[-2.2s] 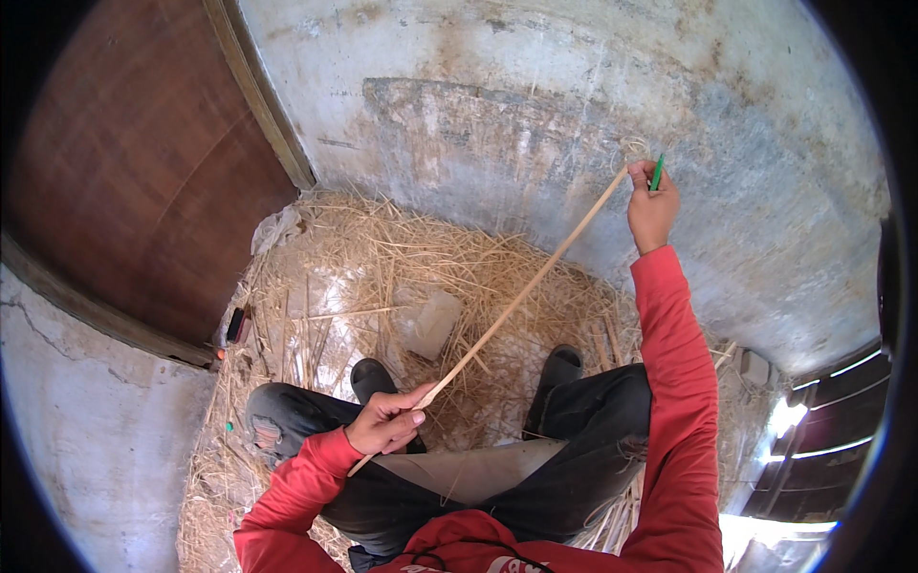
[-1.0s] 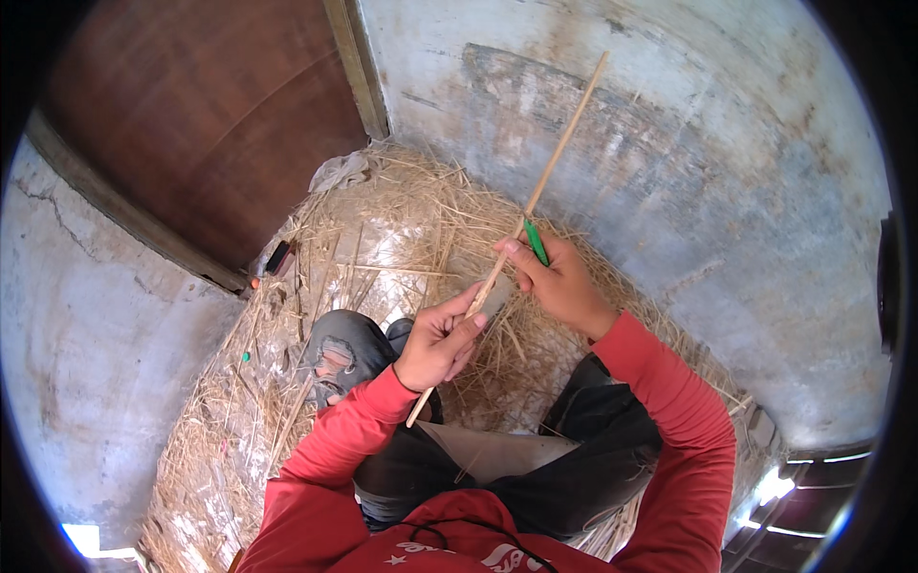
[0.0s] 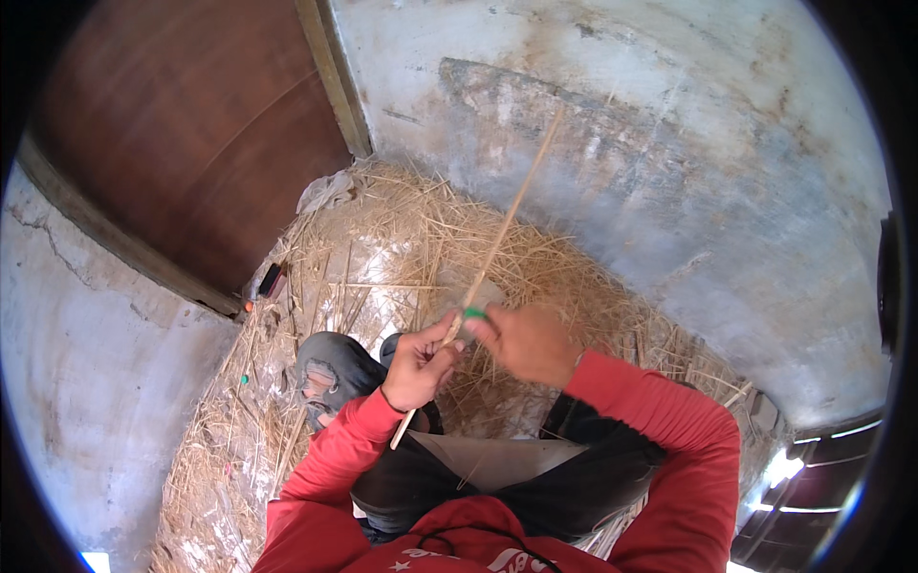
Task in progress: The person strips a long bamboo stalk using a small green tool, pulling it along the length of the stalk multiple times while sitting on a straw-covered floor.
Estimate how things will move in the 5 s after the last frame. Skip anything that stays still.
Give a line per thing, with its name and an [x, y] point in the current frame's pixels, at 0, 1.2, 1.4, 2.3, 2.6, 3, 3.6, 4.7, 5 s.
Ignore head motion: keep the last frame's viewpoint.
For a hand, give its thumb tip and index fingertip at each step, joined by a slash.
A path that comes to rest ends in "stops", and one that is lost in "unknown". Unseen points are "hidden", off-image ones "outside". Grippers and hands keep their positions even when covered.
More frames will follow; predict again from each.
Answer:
long thin bamboo strip: [480, 276] [461, 289] [468, 284] [465, 328] [500, 309] [479, 292] [470, 307] [460, 334] [492, 339]
green utility knife: [478, 315] [650, 189] [502, 322] [670, 189] [551, 278] [479, 364] [474, 366] [579, 246] [566, 239]
left hand: [459, 349]/[460, 311] [411, 437]/[412, 393] [436, 408]/[437, 360] [413, 464]/[417, 427] [460, 431]/[457, 388] [456, 395]/[450, 354] [455, 412]/[459, 385] [417, 448]/[424, 412] [431, 449]/[440, 415]
right hand: [475, 321]/[498, 321] [644, 191]/[636, 211] [497, 339]/[513, 330] [660, 192]/[646, 208] [531, 287]/[526, 279] [475, 379]/[494, 370] [475, 367]/[485, 355] [582, 255]/[576, 247] [561, 253]/[570, 270]

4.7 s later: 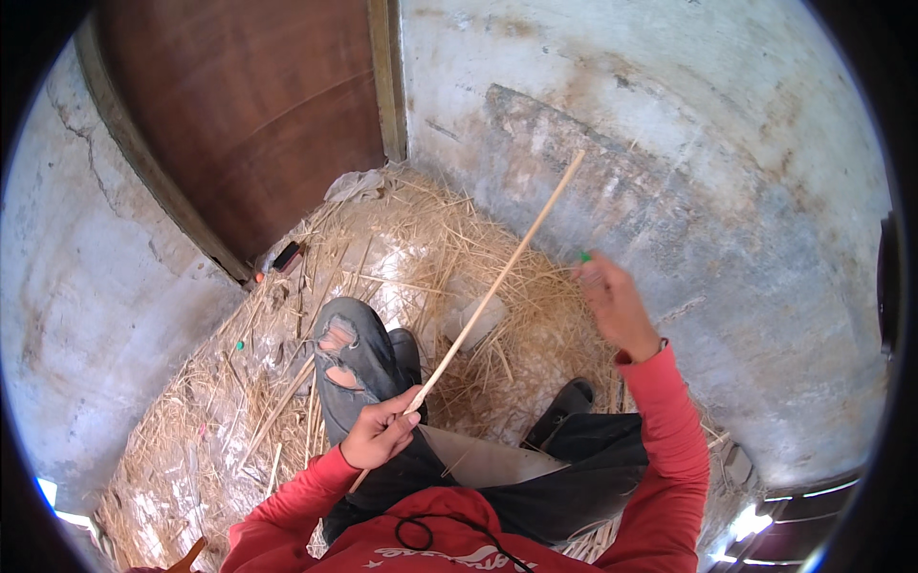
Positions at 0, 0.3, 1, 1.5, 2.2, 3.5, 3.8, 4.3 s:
long thin bamboo strip: [473, 319] [500, 330] [501, 308] [500, 288] [499, 293] [411, 258] [481, 266] [489, 287]
green utility knife: [587, 259] [578, 251] [541, 269] [469, 346] [512, 288] [508, 367] [507, 298] [487, 329]
left hand: [414, 419]/[427, 387] [428, 422]/[442, 393] [448, 395]/[462, 361] [453, 369]/[463, 338] [461, 366]/[472, 335] [405, 294]/[412, 276] [438, 323]/[461, 309] [458, 337]/[472, 318]
right hand: [589, 265]/[584, 262] [572, 260]/[576, 280] [539, 279]/[542, 301] [489, 330]/[492, 348] [511, 301]/[506, 317] [492, 372]/[498, 367] [512, 309]/[522, 322] [484, 341]/[500, 331]

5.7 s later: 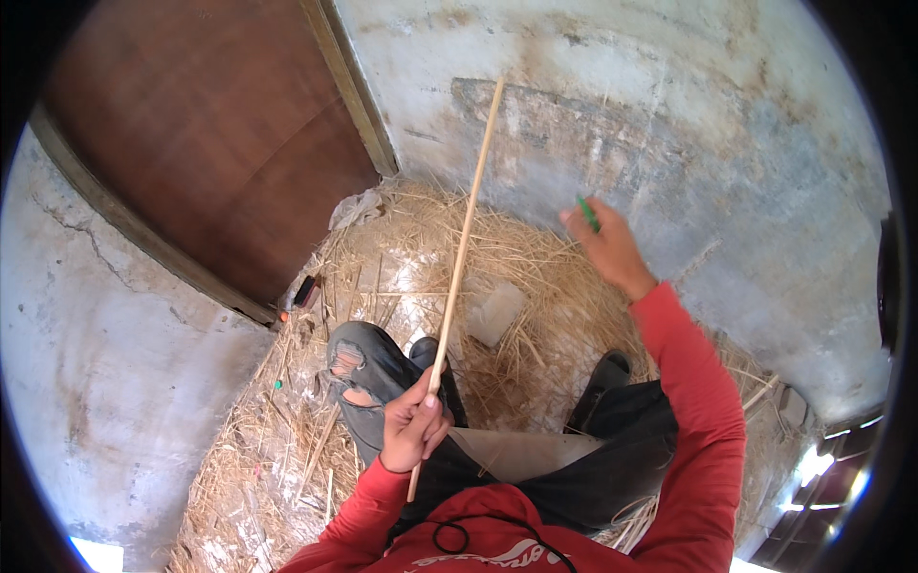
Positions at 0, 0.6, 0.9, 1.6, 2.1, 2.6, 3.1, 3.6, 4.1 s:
long thin bamboo strip: [453, 291] [464, 326] [458, 341] [460, 341] [442, 352] [454, 352] [436, 365] [450, 385] [443, 358]
green utility knife: [590, 215] [497, 332] [500, 321] [497, 302] [566, 229] [514, 280] [554, 236] [537, 259] [519, 283]
left hand: [431, 396]/[441, 363] [437, 366]/[429, 343] [441, 373]/[441, 349] [457, 364]/[461, 351] [436, 381]/[437, 366] [453, 384]/[453, 371] [431, 394]/[429, 377] [437, 410]/[432, 395] [428, 405]/[437, 391]
right hand: [565, 214]/[571, 218] [500, 346]/[494, 334] [503, 326]/[508, 311] [487, 322]/[514, 318] [555, 240]/[569, 249] [519, 272]/[536, 272] [547, 245]/[555, 246] [570, 227]/[579, 238] [511, 292]/[525, 291]

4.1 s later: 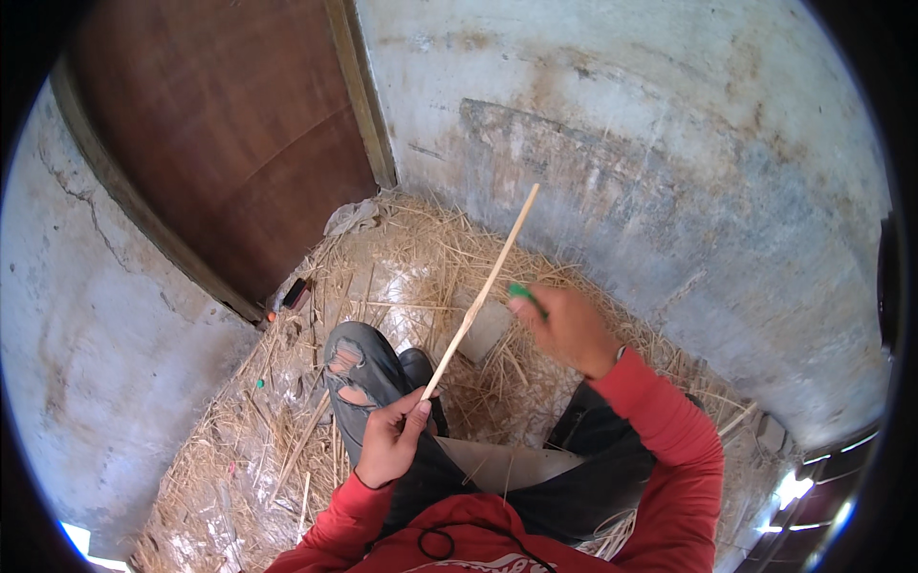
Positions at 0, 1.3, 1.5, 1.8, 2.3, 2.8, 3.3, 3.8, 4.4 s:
long thin bamboo strip: [445, 362] [490, 378] [475, 364] [461, 375] [427, 385] [459, 398] [461, 387] [514, 399] [482, 435]
green utility knife: [524, 297] [562, 276] [534, 306] [505, 339] [517, 322] [530, 304] [543, 286] [664, 335] [592, 422]
left hand: [427, 406]/[435, 394] [484, 391]/[503, 371] [480, 366]/[491, 336] [473, 363]/[482, 336] [429, 392]/[436, 364] [466, 400]/[465, 370] [468, 395]/[466, 361] [403, 445]/[405, 432] [403, 459]/[397, 451]
right hand: [517, 304]/[527, 305] [538, 277]/[533, 306] [520, 312]/[531, 320] [498, 347]/[517, 349] [613, 225]/[614, 247] [555, 264]/[564, 283] [520, 290]/[515, 304] [636, 332]/[622, 338] [589, 428]/[582, 430]

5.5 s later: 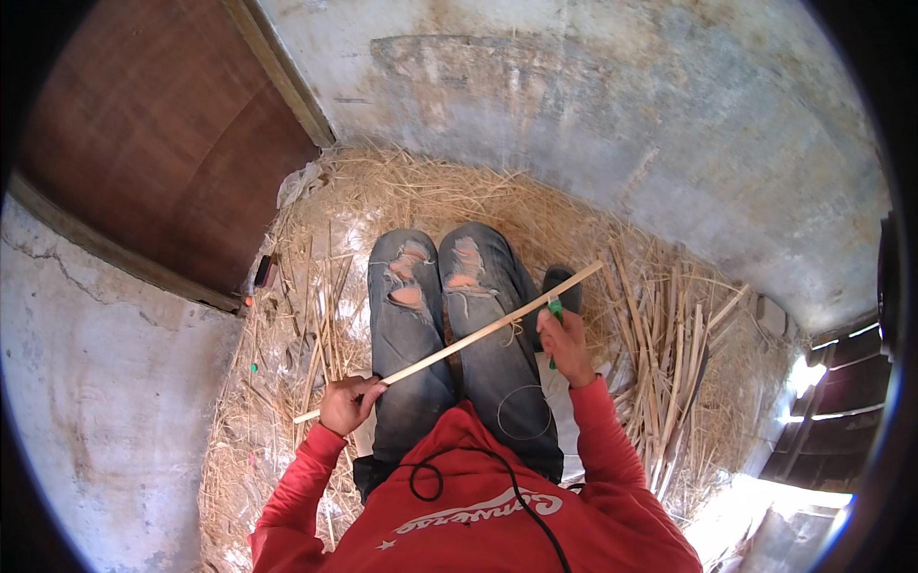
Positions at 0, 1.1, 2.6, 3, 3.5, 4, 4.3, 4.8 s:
long thin bamboo strip: [453, 347] [458, 352] [463, 347] [466, 341] [461, 339] [471, 331] stops
green utility knife: [555, 311] [565, 306] [525, 326] [542, 315] [523, 305] [512, 315] [525, 308] [513, 311]
left hand: [382, 387]/[377, 384] [380, 393]/[381, 383] [390, 389]/[397, 376] [407, 387]/[405, 372] [402, 385]/[405, 372] [412, 387]/[406, 361] [363, 416]/[360, 393] [374, 406]/[378, 391]
right hand: [537, 314]/[532, 329] [563, 310]/[564, 319] [497, 337]/[503, 338] [542, 319]/[540, 324] [522, 306]/[523, 322] [513, 318]/[519, 332] [527, 311]/[529, 330] [513, 315]/[515, 321]

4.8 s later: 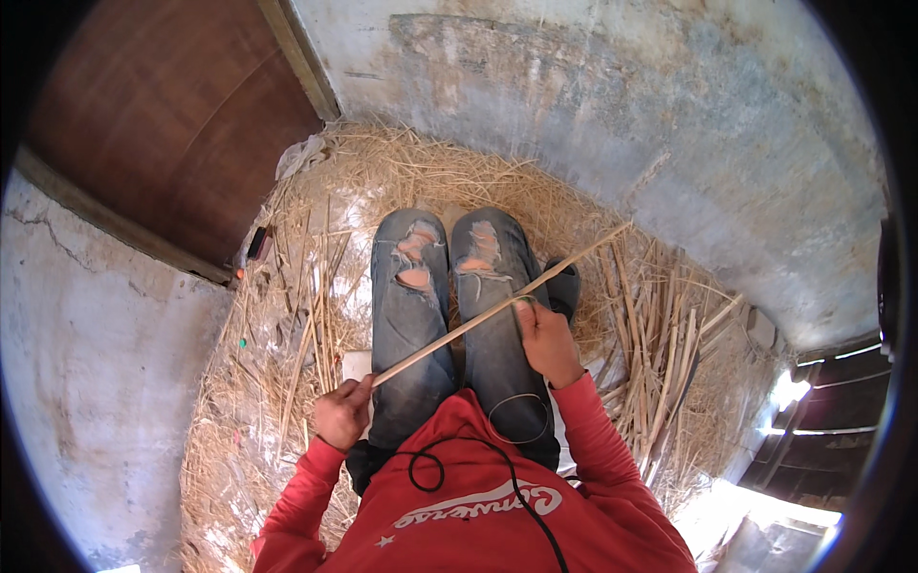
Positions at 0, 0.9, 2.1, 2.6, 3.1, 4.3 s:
long thin bamboo strip: [476, 319] [508, 236] [483, 319] [441, 365] [430, 337] [354, 183]
green utility knife: [521, 301] [542, 309] [513, 327] [542, 295] [572, 258] [498, 292]
left hand: [372, 390]/[378, 375] [481, 336]/[484, 317] [473, 339]/[472, 320] [418, 390]/[419, 379] [412, 370]/[413, 354] [350, 219]/[372, 200]
right hand: [521, 305]/[521, 311] [521, 311]/[523, 314] [508, 337]/[527, 340] [607, 265]/[609, 280] [552, 260]/[564, 256] [513, 303]/[519, 293]

